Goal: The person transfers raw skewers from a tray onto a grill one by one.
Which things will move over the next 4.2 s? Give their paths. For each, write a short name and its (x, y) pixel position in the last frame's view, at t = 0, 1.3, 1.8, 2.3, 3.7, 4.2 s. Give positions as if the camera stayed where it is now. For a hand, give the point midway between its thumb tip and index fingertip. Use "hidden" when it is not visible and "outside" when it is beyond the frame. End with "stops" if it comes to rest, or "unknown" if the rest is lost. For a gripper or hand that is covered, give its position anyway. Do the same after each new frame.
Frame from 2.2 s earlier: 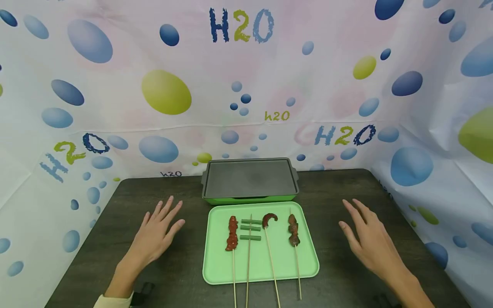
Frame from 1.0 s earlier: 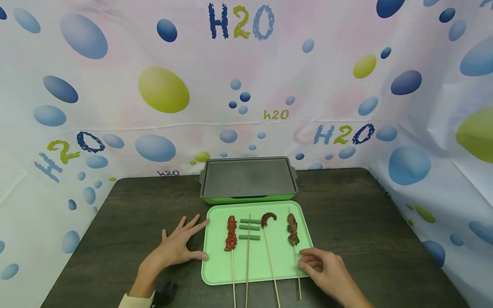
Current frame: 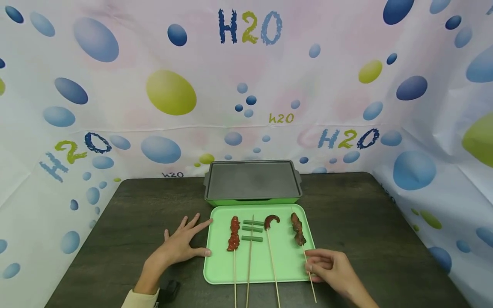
brown meat skewer: (300, 240) (282, 205) (250, 193) (232, 184) (226, 187) (226, 187)
right hand: (305, 261) (285, 227) (253, 212) (230, 199) (245, 212) (271, 239)

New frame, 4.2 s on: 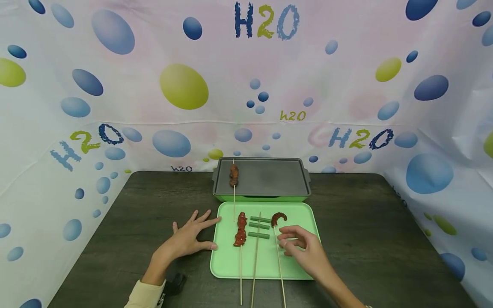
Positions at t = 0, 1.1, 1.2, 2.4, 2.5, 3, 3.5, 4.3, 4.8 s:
curled octopus tentacle skewer: (276, 235) (279, 240) (278, 239) (268, 210) (267, 207) (256, 184) (250, 179) stops
right hand: (279, 237) (283, 285) (282, 285) (274, 255) (272, 249) (257, 222) (251, 210) (260, 214) (274, 238)

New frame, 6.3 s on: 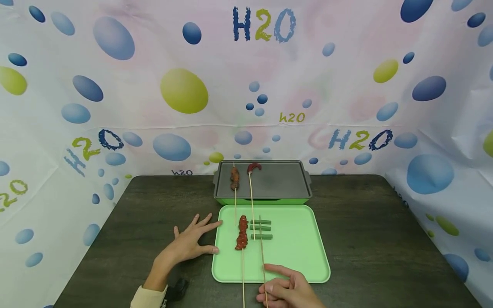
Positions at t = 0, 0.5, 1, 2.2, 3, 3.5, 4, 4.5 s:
green bean skewer: (261, 237) (271, 231) (277, 204) (275, 179) stops
right hand: (264, 278) (275, 276) (281, 248) (279, 207) (292, 221) (278, 257) (258, 281) (243, 279)

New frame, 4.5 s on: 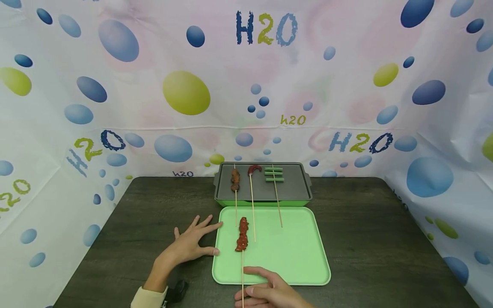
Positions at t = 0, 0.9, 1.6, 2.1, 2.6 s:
red meat skewer: (243, 244) (244, 240) (265, 222) (286, 210) (297, 191)
right hand: (244, 280) (246, 279) (269, 262) (291, 247) (301, 223)

